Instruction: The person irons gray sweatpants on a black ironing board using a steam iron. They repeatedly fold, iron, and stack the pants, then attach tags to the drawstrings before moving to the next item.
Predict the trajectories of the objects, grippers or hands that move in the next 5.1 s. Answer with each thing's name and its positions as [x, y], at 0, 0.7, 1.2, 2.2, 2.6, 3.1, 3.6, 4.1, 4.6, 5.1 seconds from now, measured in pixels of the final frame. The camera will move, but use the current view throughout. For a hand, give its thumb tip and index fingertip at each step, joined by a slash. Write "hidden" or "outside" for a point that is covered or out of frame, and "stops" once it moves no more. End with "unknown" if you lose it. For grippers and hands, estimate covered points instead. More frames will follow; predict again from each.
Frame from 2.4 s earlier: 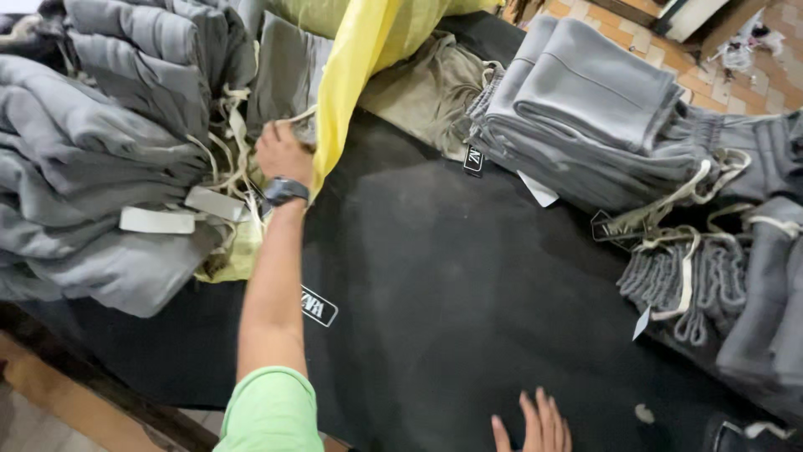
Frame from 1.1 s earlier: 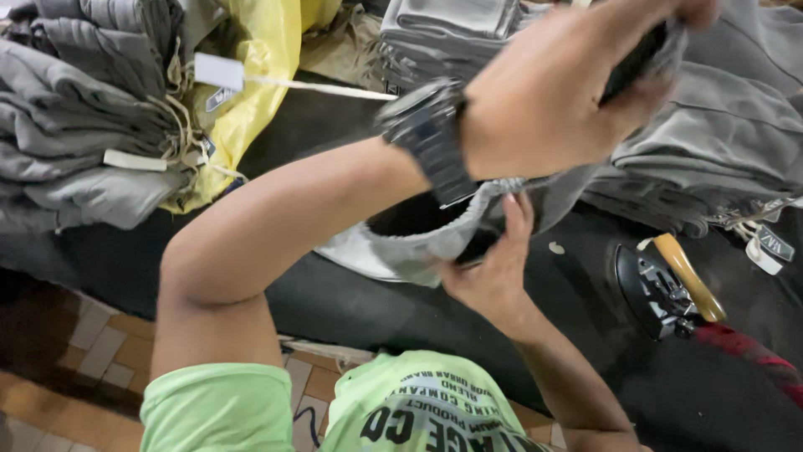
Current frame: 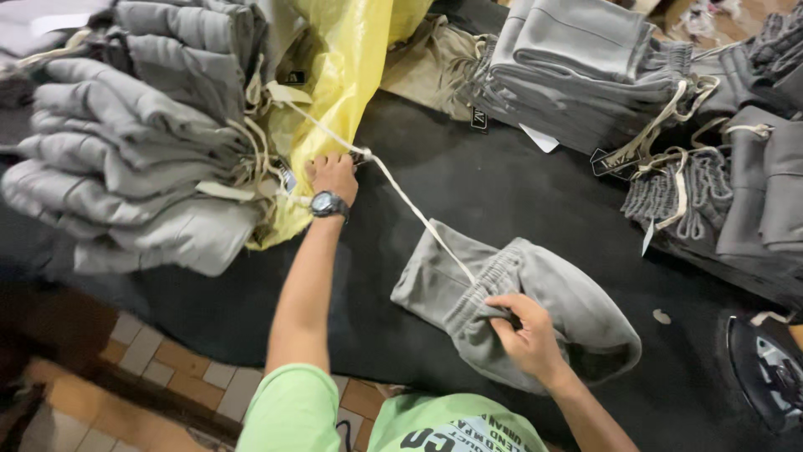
gray sweatpants: [521, 308] [501, 303] stops
black and white Zara tag: hidden [303, 206] [332, 181] [334, 159] [333, 171] [331, 184] [316, 176] [328, 186] [339, 142] [331, 148]
black and white Zara tag: hidden [280, 197] [272, 205] [320, 183] [316, 187] [311, 191] [305, 195] [301, 182] [305, 178] [310, 194]
left hand: [352, 168]/[345, 156] [280, 198]/[285, 182] [273, 205]/[279, 194] [317, 165]/[328, 161] [310, 162]/[311, 155] [298, 159]/[298, 155] [294, 158]/[296, 156] [293, 165]/[295, 160] [295, 165]/[296, 158] [301, 172]/[301, 171]
right hand: [493, 318]/[489, 301] [310, 162]/[294, 178] [320, 171]/[317, 171] [341, 148]/[337, 144] [311, 155]/[315, 149] [316, 155]/[318, 155] [323, 157]/[312, 146] [344, 178]/[329, 178] [343, 141]/[340, 150] [331, 146]/[330, 147]

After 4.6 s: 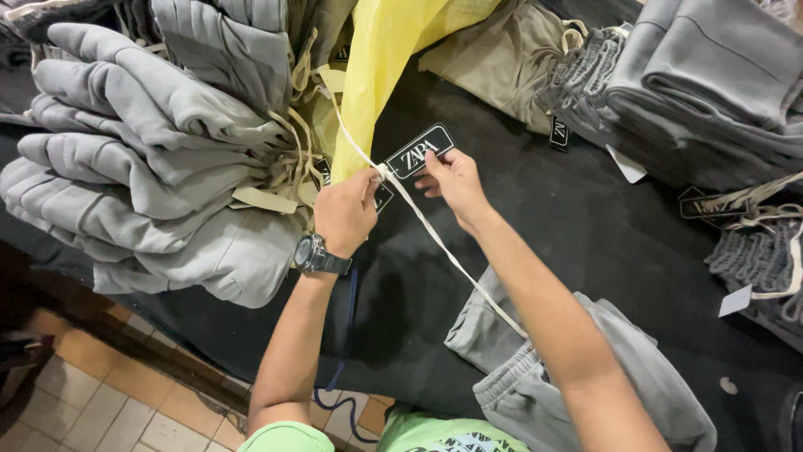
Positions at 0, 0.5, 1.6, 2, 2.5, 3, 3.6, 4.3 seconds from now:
black and white Zara tag: [419, 152] [408, 157] [405, 155] [408, 141] [419, 137] [418, 136] [402, 187] [370, 302]
black and white Zara tag: [379, 197] [378, 211] [381, 199] [381, 193] [352, 173] [351, 177] [357, 197] [366, 241]
left hand: [373, 183]/[375, 175] [375, 188]/[373, 184] [368, 167]/[370, 168] [378, 174]/[377, 166] [367, 169]/[373, 168] [365, 173]/[371, 172] [419, 201]/[424, 206] [532, 354]/[504, 334]
right hand: [426, 154]/[420, 162] [412, 159]/[409, 158] [397, 168]/[401, 172] [400, 165]/[401, 166] [410, 163]/[410, 167] [412, 162]/[410, 160] [424, 244]/[425, 235] [685, 433]/[707, 429]

